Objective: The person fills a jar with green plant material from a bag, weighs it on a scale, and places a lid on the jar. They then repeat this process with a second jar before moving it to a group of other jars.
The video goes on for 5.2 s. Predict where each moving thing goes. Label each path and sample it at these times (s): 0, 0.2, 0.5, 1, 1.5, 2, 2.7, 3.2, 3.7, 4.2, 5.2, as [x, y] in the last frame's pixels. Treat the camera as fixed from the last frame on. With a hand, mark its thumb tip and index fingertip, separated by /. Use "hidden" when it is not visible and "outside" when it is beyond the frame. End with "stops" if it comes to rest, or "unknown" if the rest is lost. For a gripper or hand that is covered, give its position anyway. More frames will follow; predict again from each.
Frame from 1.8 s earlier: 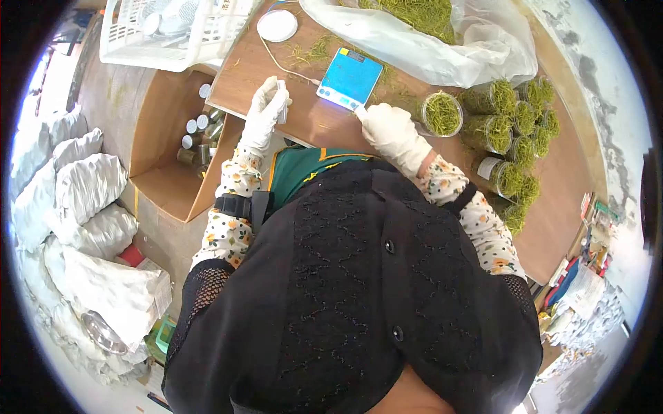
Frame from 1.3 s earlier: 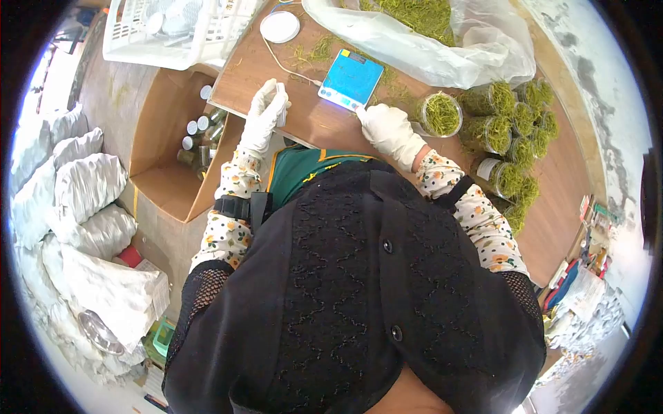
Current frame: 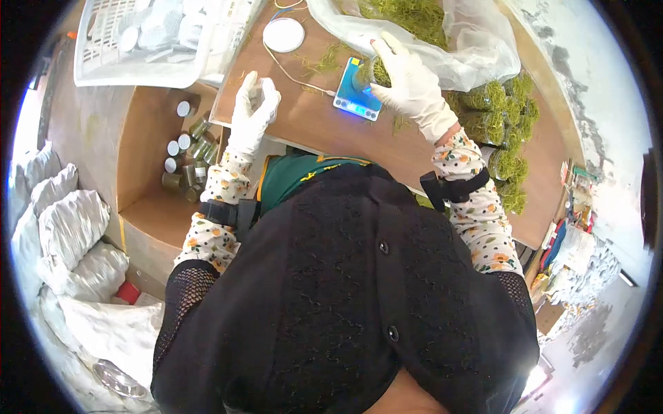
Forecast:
clear jar of green plant material: [373, 73] [375, 74] [387, 77] stops
round white and silver lid: [261, 95] [272, 100] [397, 41] [354, 51] [245, 120] [253, 115] [266, 111] [260, 116] [268, 114] [262, 116] [264, 127]
left hand: [274, 97]/[257, 74] [272, 88]/[260, 69] [436, 62]/[427, 15] [345, 28]/[340, 7] [225, 112]/[224, 101] [241, 101]/[231, 94] [263, 97]/[249, 86] [257, 105]/[244, 91] [261, 99]/[254, 85] [256, 103]/[246, 90] [260, 114]/[246, 100]
right hand: [374, 87]/[376, 43] [376, 84]/[377, 37] [412, 117]/[424, 31] [509, 39]/[512, 26] [433, 28]/[442, 33] [422, 11]/[428, 3] [444, 26]/[442, 24] [446, 25]/[441, 19] [400, 71]/[397, 67] [424, 38]/[423, 38] [464, 30]/[464, 26]

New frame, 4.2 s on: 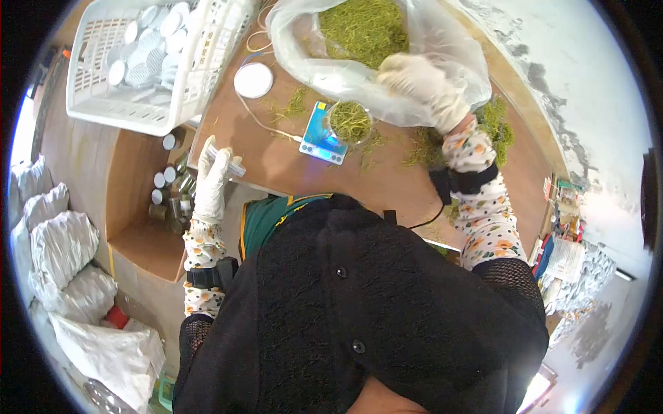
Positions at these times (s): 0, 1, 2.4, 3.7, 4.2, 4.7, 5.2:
clear jar of green plant material: [347, 122] [347, 122] [336, 127] [348, 152] [287, 112] [143, 208] hidden
round white and silver lid: [230, 165] [231, 176] [341, 108] [398, 153] [342, 112] hidden hidden
left hand: [223, 154]/[215, 138] [226, 166]/[216, 150] [354, 141]/[352, 98] [328, 99]/[369, 118] [281, 126]/[261, 76] [122, 171]/[107, 152] [138, 94]/[130, 66]
right hand: [379, 80]/[380, 79] [430, 61]/[431, 56] [333, 121]/[342, 87] [390, 151]/[371, 97] [333, 90]/[324, 71] [460, 160]/[481, 148] [446, 160]/[456, 152]

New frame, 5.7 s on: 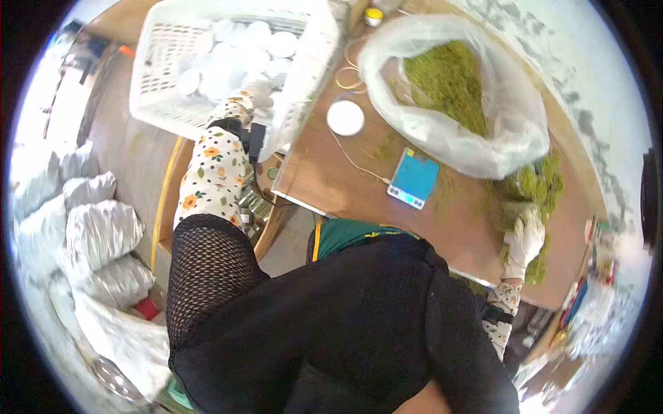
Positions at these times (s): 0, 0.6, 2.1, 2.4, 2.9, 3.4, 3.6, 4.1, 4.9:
clear jar of green plant material: [511, 217] [426, 172] [437, 176] stops
round white and silver lid: hidden hidden [210, 122] [270, 155] [319, 175] [294, 200] [299, 194] [329, 184] [422, 167]
left hand: [265, 101]/[264, 92] [273, 96]/[275, 86] [205, 143]/[202, 125] [260, 162]/[267, 142] [303, 176]/[314, 157] [280, 199]/[286, 186] [288, 193]/[291, 180] [319, 183]/[323, 169] [412, 156]/[422, 140]
right hand: [518, 220]/[525, 209] [428, 195]/[427, 174] [487, 107]/[487, 105] [498, 106]/[495, 100] [496, 114]/[494, 108] [446, 94]/[456, 81] [458, 94]/[462, 82] [486, 119]/[484, 110] [437, 170]/[439, 168]

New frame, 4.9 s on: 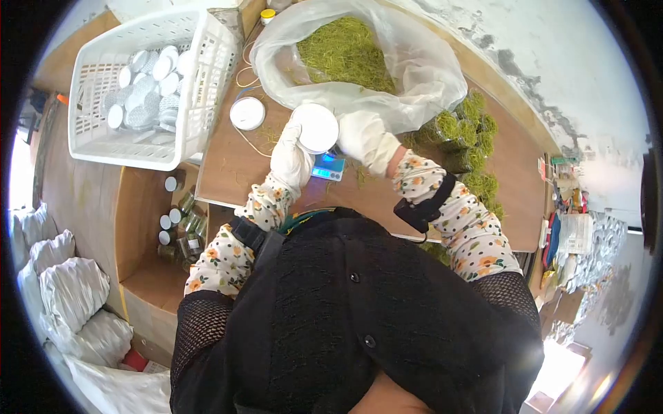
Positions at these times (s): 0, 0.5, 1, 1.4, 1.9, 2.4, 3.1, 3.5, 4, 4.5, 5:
round white and silver lid: [314, 128] [324, 124] [337, 118] [338, 107] [214, 150] [222, 185] [234, 176] [234, 178] [247, 168] [389, 101] [380, 133]
left hand: [298, 119]/[310, 105] [305, 117]/[316, 104] [318, 109]/[326, 99] [319, 100]/[327, 89] [197, 151]/[204, 136] [212, 190]/[214, 178] [221, 179]/[225, 168] [222, 181]/[225, 171] [234, 169]/[238, 158] [374, 82]/[368, 51] [316, 160]/[302, 112]
right hand: [335, 131]/[338, 129] [321, 140]/[321, 122] [332, 126]/[330, 115] [353, 117]/[354, 115] [389, 151]/[386, 143] [362, 175]/[360, 150] [360, 139]/[361, 117] [348, 128]/[346, 117] [381, 68]/[379, 63] [442, 79]/[370, 61] [381, 119]/[368, 116]

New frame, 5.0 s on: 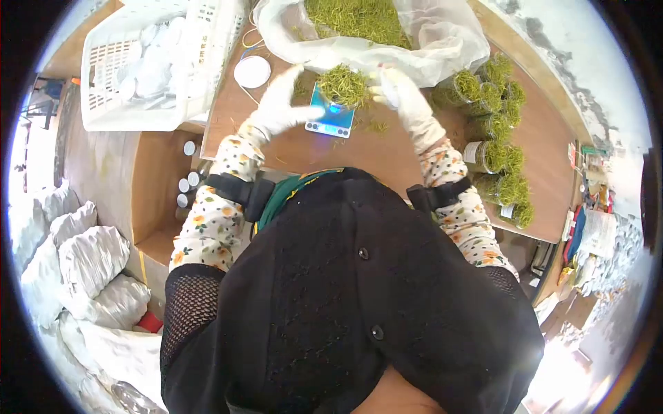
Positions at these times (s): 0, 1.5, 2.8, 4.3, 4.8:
clear jar of green plant material: [341, 89] hidden [327, 103] [275, 103] hidden
round white and silver lid: [387, 87] [359, 63] [327, 85] [319, 71] hidden
left hand: [316, 114]/[302, 66] [352, 87]/[346, 77] [345, 109]/[322, 68] [299, 124]/[287, 57] [140, 114]/[128, 97]
right hand: [387, 71]/[375, 70] [363, 47]/[357, 35] [325, 103]/[316, 65] [344, 53]/[327, 50] [396, 92]/[390, 81]

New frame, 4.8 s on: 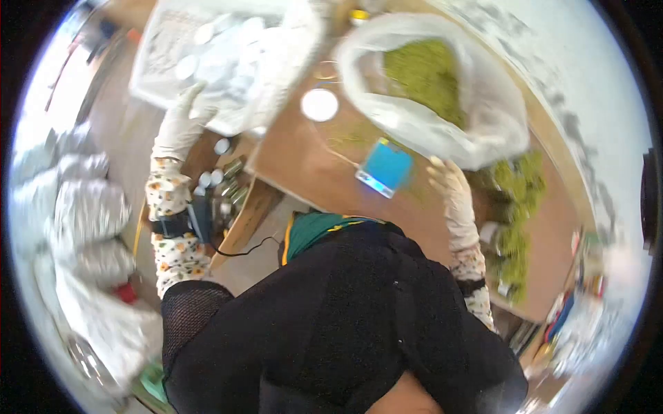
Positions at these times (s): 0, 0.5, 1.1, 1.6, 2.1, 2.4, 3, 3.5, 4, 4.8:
clear jar of green plant material: [508, 269] [508, 269] [508, 269] [497, 263] [481, 246] [481, 246] [477, 245] [460, 211] [394, 154] [398, 157]
round white and silver lid: hidden hidden hidden hidden [312, 48] [306, 52] [376, 127] [340, 127] [316, 153] [294, 165]
clear jar of green plant material: [512, 292] [515, 283] [509, 286] [522, 247] [520, 246] [520, 246] [520, 246] [520, 246] [520, 246] hidden
left hand: [211, 109]/[202, 86] [267, 82]/[270, 71] [217, 93]/[217, 89] [226, 51]/[224, 44] [298, 77]/[301, 63] [302, 93]/[306, 77] [349, 144]/[353, 133] [325, 152]/[329, 143] [312, 158]/[315, 143] [284, 161]/[278, 153]
right hand: [445, 171]/[440, 158] [521, 279]/[530, 281] [524, 286]/[523, 286] [513, 255]/[516, 256] [509, 227]/[519, 231] [482, 250]/[510, 247] [474, 247]/[487, 241] [454, 219]/[471, 208] [391, 167]/[396, 149] [428, 113]/[424, 92]

